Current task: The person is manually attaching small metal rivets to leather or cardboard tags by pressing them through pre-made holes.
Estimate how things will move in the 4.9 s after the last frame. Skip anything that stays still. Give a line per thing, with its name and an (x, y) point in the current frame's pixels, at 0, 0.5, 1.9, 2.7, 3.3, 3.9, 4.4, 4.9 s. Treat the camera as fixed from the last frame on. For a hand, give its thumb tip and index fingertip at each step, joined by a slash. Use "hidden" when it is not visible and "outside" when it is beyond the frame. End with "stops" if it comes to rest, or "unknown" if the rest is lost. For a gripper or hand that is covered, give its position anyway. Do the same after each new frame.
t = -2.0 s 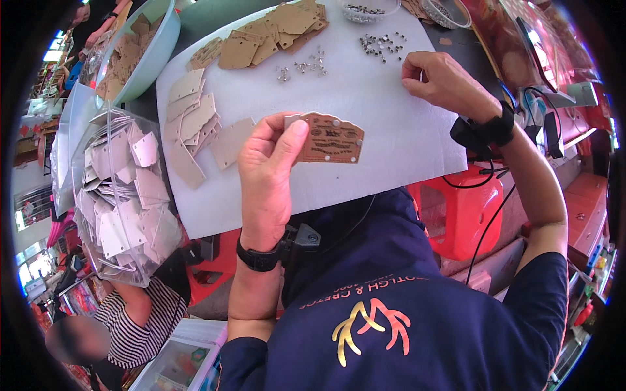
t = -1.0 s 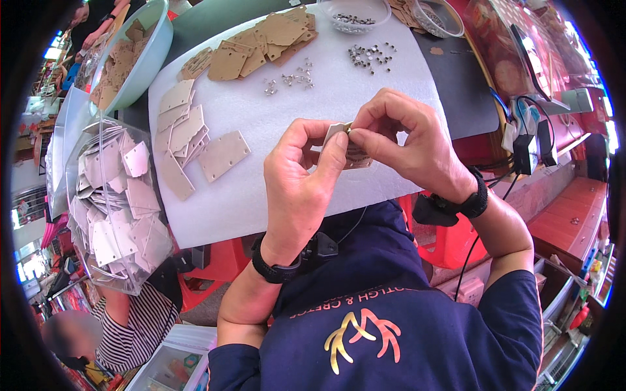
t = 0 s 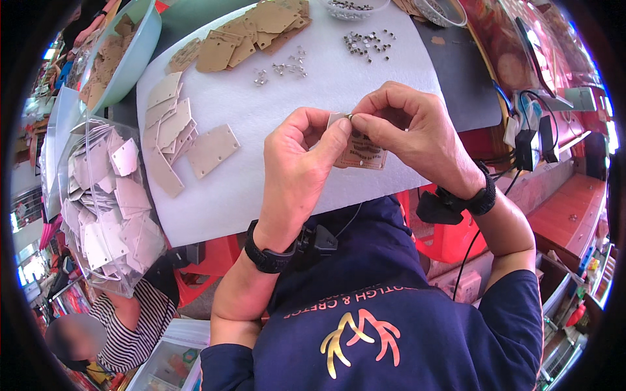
brown printed tag with grey backing and rivets: (358, 146) (360, 139) (342, 127) (342, 127) (344, 129) (344, 130) (348, 130) (357, 133)
left hand: (344, 121)/(341, 126) (343, 115)/(342, 116) (312, 107)/(317, 106) (315, 107)/(320, 107) (325, 109)/(327, 108) (329, 112)/(330, 110) (330, 113)/(327, 111) (341, 118)/(338, 115)
right hand: (360, 121)/(360, 119) (365, 118)/(362, 110) (382, 67)/(385, 68) (378, 69)/(382, 69) (344, 111)/(350, 103) (346, 111)/(351, 104) (348, 112)/(348, 103) (353, 113)/(358, 114)

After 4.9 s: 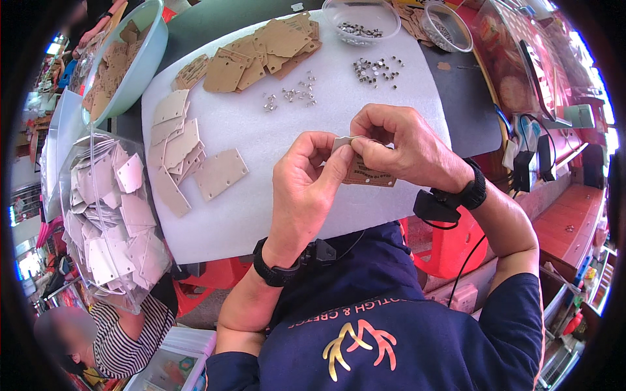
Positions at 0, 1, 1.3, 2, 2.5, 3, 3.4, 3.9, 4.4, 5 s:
brown printed tag with grey backing and rivets: (364, 164) outside hidden hidden hidden hidden hidden hidden hidden hidden
brown printed tag: hidden hidden hidden hidden (289, 37) (258, 166) (208, 232) (194, 230) (216, 211) (256, 193)
grey backing card with holes: (221, 174) (221, 174) (221, 174) (221, 174) (221, 174) (221, 174) (221, 174) (226, 171) (249, 165) (272, 156)
left hand: (349, 150)/(346, 146) (304, 152)/(303, 137) (286, 158)/(285, 144) (269, 188)/(274, 178) (259, 194)/(266, 184) (240, 207)/(256, 187) (190, 236)/(201, 223) (186, 237)/(189, 219) (191, 217)/(208, 191) (220, 201)/(239, 171)
right hand: (361, 145)/(365, 144) outside/(446, 10) unknown

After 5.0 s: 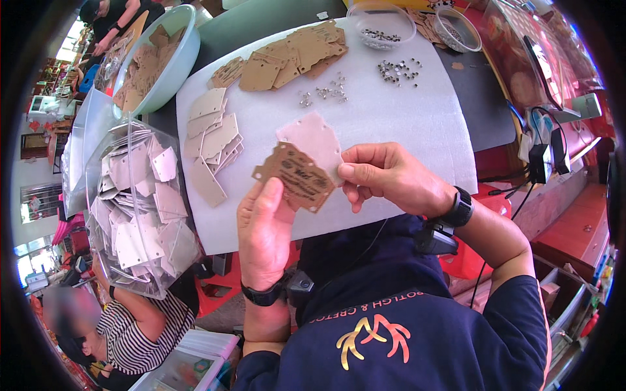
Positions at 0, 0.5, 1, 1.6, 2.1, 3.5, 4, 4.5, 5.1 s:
brown printed tag: (295, 177) (318, 165) (365, 132) (380, 130) (351, 150) (338, 158) (334, 152) (362, 173) (369, 168)
grey backing card with holes: (311, 143) (322, 133) (302, 156) (318, 172) (319, 150) (323, 131) (315, 127) (326, 156) (329, 158)
left hand: (261, 183)/(280, 157) (300, 172)/(318, 158) (290, 175)/(278, 155) (296, 185)/(284, 178) (320, 169)/(314, 148) (324, 169)/(319, 152) (321, 169)/(310, 153) (335, 162)/(338, 158) (336, 164)/(341, 159)
right hand: (346, 168)/(332, 179) (351, 146)/(350, 136) (390, 126)/(386, 131) (405, 135)/(400, 139) (370, 146)/(365, 134) (357, 157)/(354, 129) (357, 159)/(353, 154) (381, 168)/(373, 174) (398, 141)/(359, 160)

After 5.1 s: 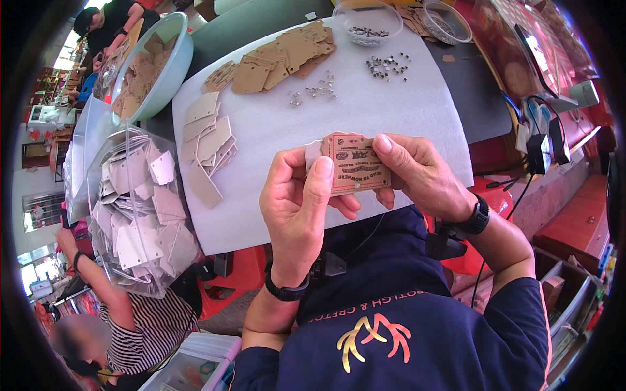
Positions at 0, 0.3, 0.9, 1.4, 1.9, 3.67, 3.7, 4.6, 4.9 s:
brown printed tag: (356, 163) (358, 163) (360, 162) (365, 162) (374, 160) (371, 166) (371, 165) (366, 165) (361, 166)
grey backing card with holes: (314, 154) (315, 151) (315, 150) (319, 151) (331, 149) (329, 155) (328, 154) (320, 161) (317, 162)
left hand: (321, 160)/(328, 155) (318, 161)/(330, 154) (317, 156)/(327, 146) (326, 159)/(331, 150) (339, 159)/(341, 150) (326, 161)/(347, 151) (326, 161)/(346, 151) (340, 159)/(342, 145) (338, 159)/(345, 146)
right hand: (383, 134)/(348, 156) (385, 134)/(348, 156) (390, 132)/(349, 153) (395, 131)/(352, 155) (406, 128)/(360, 153) (394, 133)/(372, 153) (395, 133)/(373, 153) (396, 141)/(373, 156) (400, 131)/(362, 158)

